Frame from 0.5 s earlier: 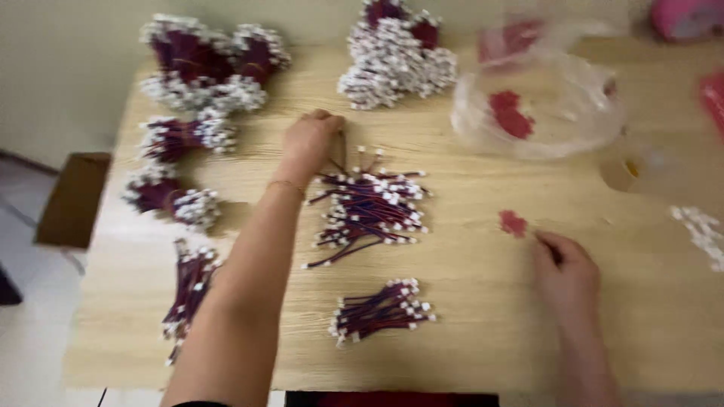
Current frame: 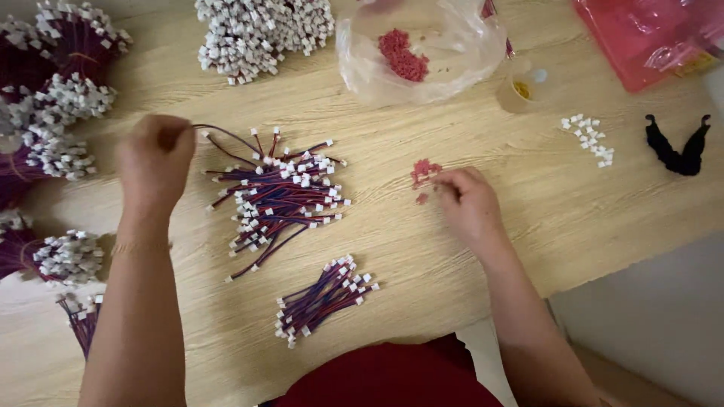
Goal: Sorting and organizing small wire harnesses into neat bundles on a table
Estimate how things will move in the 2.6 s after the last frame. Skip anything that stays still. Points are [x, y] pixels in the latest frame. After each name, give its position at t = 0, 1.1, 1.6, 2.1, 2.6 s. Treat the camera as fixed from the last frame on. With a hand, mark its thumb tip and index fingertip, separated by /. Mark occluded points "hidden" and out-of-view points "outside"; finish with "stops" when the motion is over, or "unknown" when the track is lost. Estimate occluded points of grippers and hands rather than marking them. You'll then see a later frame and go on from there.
red and blue wire harness with white connectors: [224, 132] [293, 233] [271, 247] [265, 256] [256, 254]
left hand: [190, 131]/[185, 124] [251, 249]/[249, 237] [264, 254]/[264, 241] [271, 257]/[270, 244] [278, 258]/[264, 240]
right hand: [445, 186]/[434, 178] [434, 183]/[437, 187] [305, 257]/[294, 246] [289, 266]/[284, 253] [283, 258]/[266, 255]

